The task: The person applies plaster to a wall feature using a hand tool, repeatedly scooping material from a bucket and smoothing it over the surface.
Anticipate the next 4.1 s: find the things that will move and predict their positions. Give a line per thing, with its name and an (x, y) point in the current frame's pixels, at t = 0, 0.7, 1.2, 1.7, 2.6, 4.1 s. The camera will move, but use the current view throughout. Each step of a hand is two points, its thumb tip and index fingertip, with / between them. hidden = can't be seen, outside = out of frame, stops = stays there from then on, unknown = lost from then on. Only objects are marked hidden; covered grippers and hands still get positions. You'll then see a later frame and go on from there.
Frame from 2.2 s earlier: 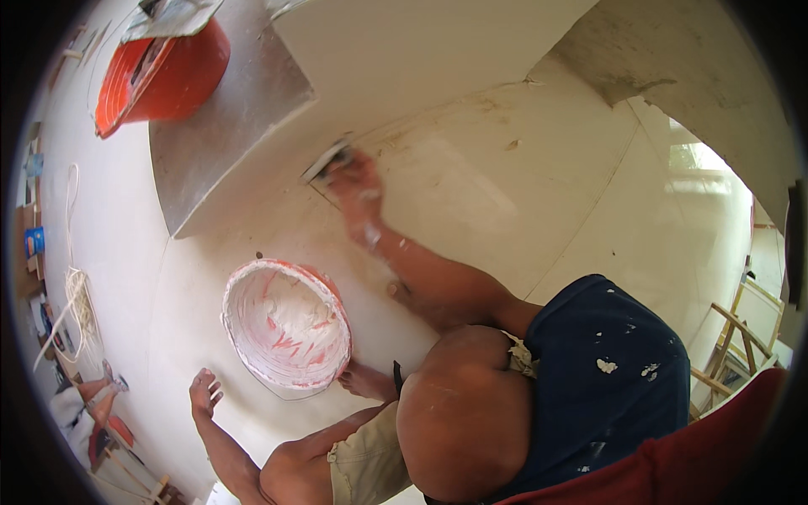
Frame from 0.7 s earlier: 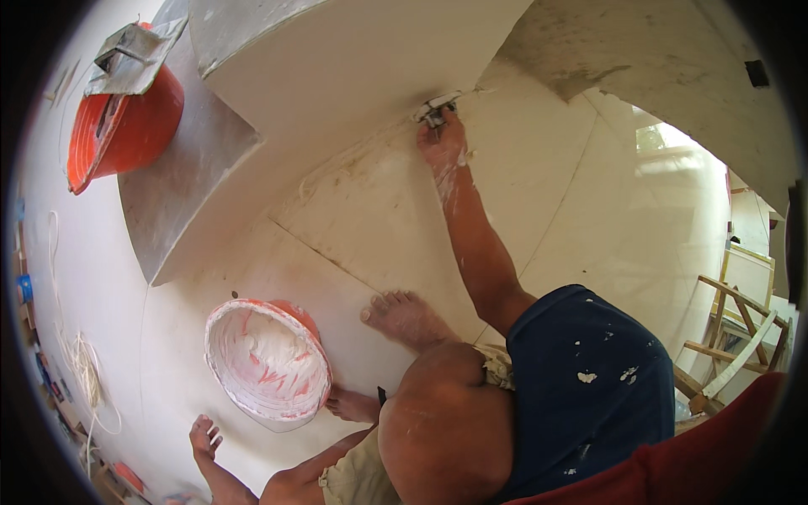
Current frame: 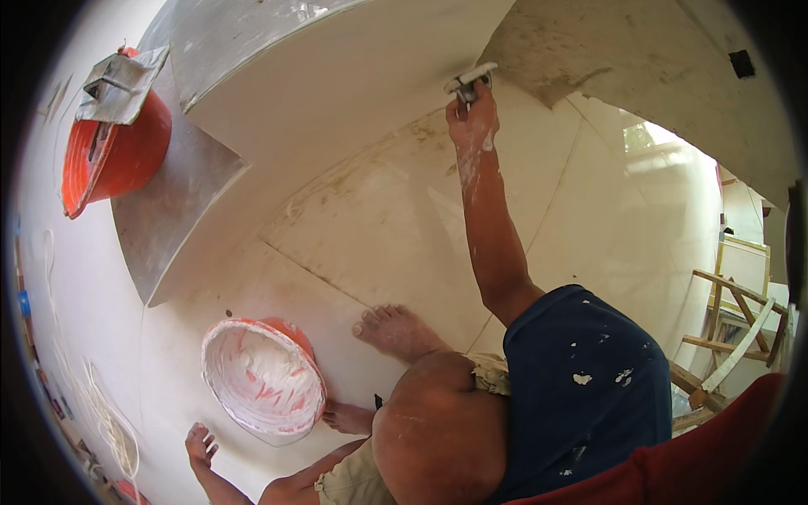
small plastering trowel: (470, 81) (328, 115) (249, 244) (166, 292) (149, 173) (175, 169)
left hand: (200, 431)/(199, 424) (202, 426)/(200, 425) (215, 422)/(209, 410) (259, 414)/(262, 402) (274, 430)/(275, 419) (276, 432)/(276, 421)
right hand: (476, 82)/(476, 79) (332, 136)/(339, 106) (276, 246)/(248, 250) (188, 284)/(172, 300) (147, 180)/(143, 172) (172, 183)/(170, 169)

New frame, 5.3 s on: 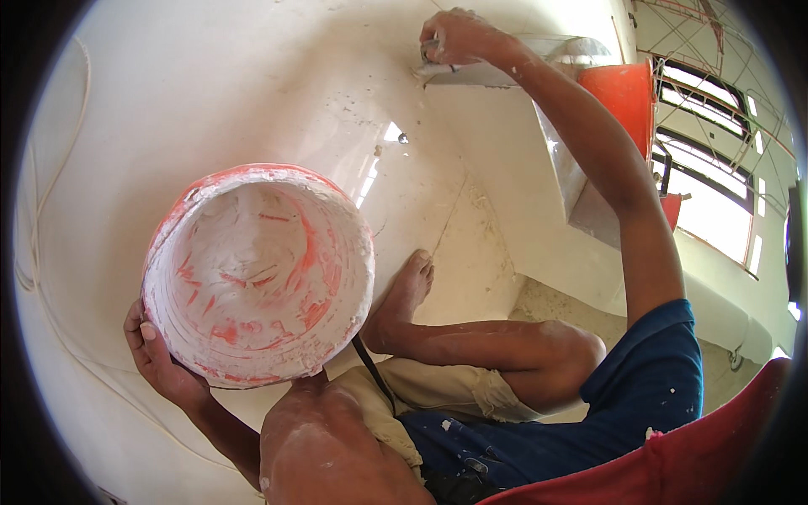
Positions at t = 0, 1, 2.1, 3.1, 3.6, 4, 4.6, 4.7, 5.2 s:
small plastering trowel: (436, 61) (517, 89) (487, 88) (511, 80) (460, 81) (490, 65) (564, 95) (563, 86) (563, 72)
right hand: (432, 53)/(431, 43) (529, 100)/(517, 75) (496, 115)/(486, 99) (513, 78)/(506, 61) (458, 77)/(450, 66) (500, 65)/(483, 48) (571, 91)/(558, 68) (570, 87)/(556, 62) (575, 72)/(562, 51)

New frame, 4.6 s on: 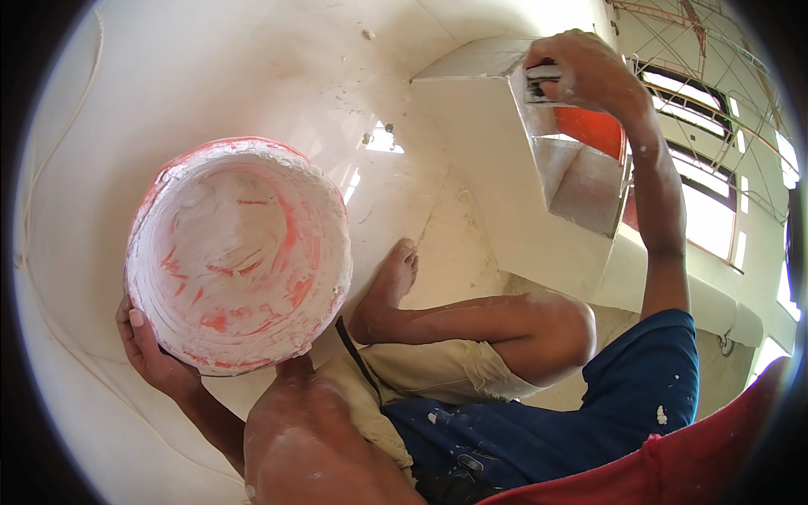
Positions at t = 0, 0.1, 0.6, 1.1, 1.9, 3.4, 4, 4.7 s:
small plastering trowel: (543, 85) (541, 76) (542, 63) (506, 63) (432, 34) (627, 112) (653, 120) (637, 128)
right hand: (549, 81)/(537, 59) (548, 76)/(535, 53) (553, 63)/(540, 43) (504, 58)/(496, 49) (429, 35)/(430, 20) (637, 103)/(636, 98) (659, 116)/(657, 109) (646, 116)/(648, 111)

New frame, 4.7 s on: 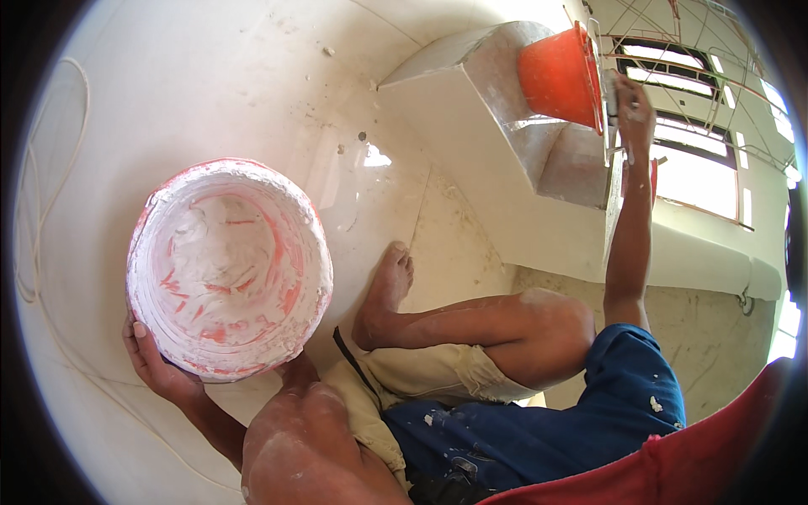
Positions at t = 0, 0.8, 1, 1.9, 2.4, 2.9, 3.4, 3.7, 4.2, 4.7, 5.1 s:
small plastering trowel: (612, 96) (382, 88) (383, 98) (479, 75) (381, 85) (521, 58) (403, 60) (395, 72) (502, 40) (312, 233) (386, 183)
right hand: (618, 81)/(620, 77) (395, 110)/(387, 101) (400, 123)/(395, 117) (488, 97)/(472, 76) (391, 106)/(382, 96) (525, 68)/(514, 41) (386, 60)/(385, 50) (383, 69)/(385, 61) (499, 38)/(487, 26) (342, 234)/(316, 212) (395, 202)/(376, 186)

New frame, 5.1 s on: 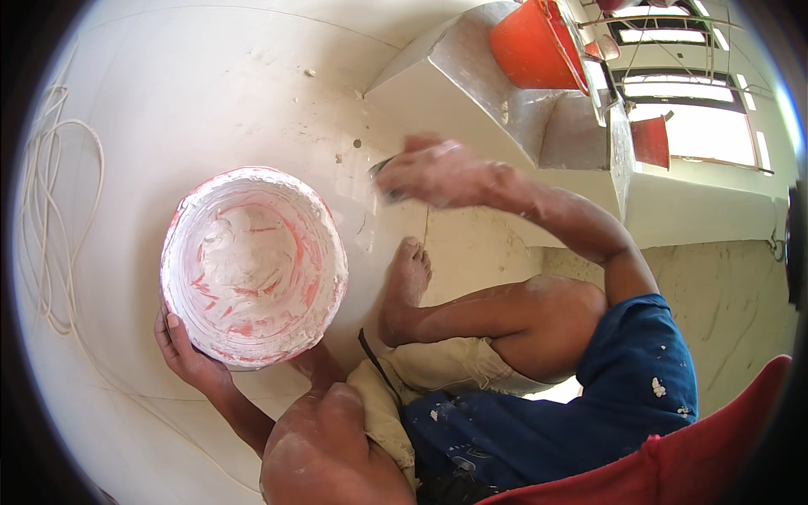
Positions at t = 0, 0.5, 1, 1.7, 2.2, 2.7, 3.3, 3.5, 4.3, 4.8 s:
small plastering trowel: (386, 181) (449, 61) (448, 62) (518, 100) (449, 64) (479, 101) (517, 191) (521, 175) (480, 155) (443, 127)
plaster-coated orange bucket: (252, 268) (253, 266) (248, 268) (260, 265) (259, 262) (261, 259) (273, 262) (285, 261) (301, 258) (262, 263)
left hand: (167, 319)/(166, 302) (167, 320)/(165, 303) (163, 325)/(163, 308) (169, 319)/(171, 300) (166, 319)/(168, 301) (166, 318)/(169, 301) (161, 304)/(168, 284) (157, 302)/(164, 282) (155, 303)/(164, 282) (130, 297)/(145, 289)
right hand: (398, 197)/(377, 184) (453, 57)/(454, 37) (452, 57)/(453, 38) (513, 102)/(509, 85) (453, 97)/(440, 82) (488, 129)/(480, 114) (520, 194)/(537, 190) (519, 178)/(535, 177) (479, 166)/(497, 157) (446, 137)/(462, 134)

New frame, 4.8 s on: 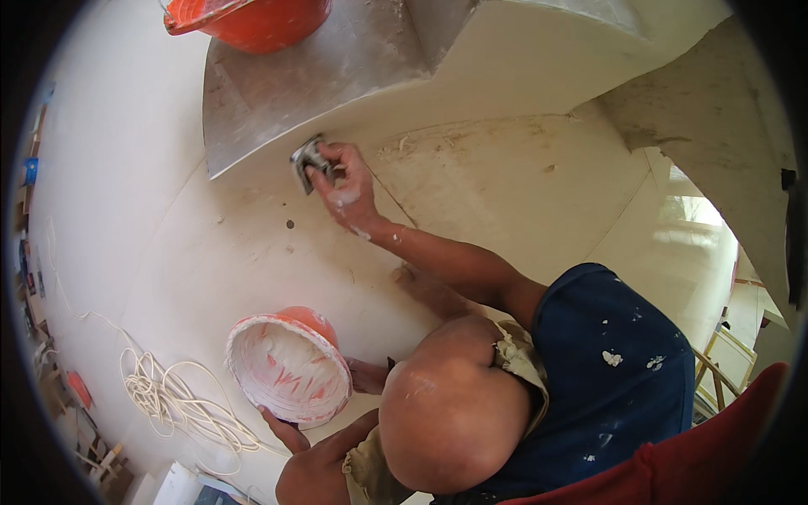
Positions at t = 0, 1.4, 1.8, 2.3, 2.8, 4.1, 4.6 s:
small plastering trowel: (312, 164) (355, 158) (404, 151) (280, 235) (276, 168) (258, 162) (478, 98)
left hand: (260, 413)/(271, 398) (171, 365)/(169, 364) (183, 416)/(185, 416) (201, 420)/(203, 419) (203, 403)/(205, 401) (191, 354)/(192, 352) (190, 344)/(193, 342)
right hand: (325, 166)/(336, 145) (363, 154)/(370, 150) (407, 153)/(415, 146) (288, 227)/(283, 205) (301, 185)/(282, 181) (292, 171)/(276, 173) (499, 114)/(494, 110)

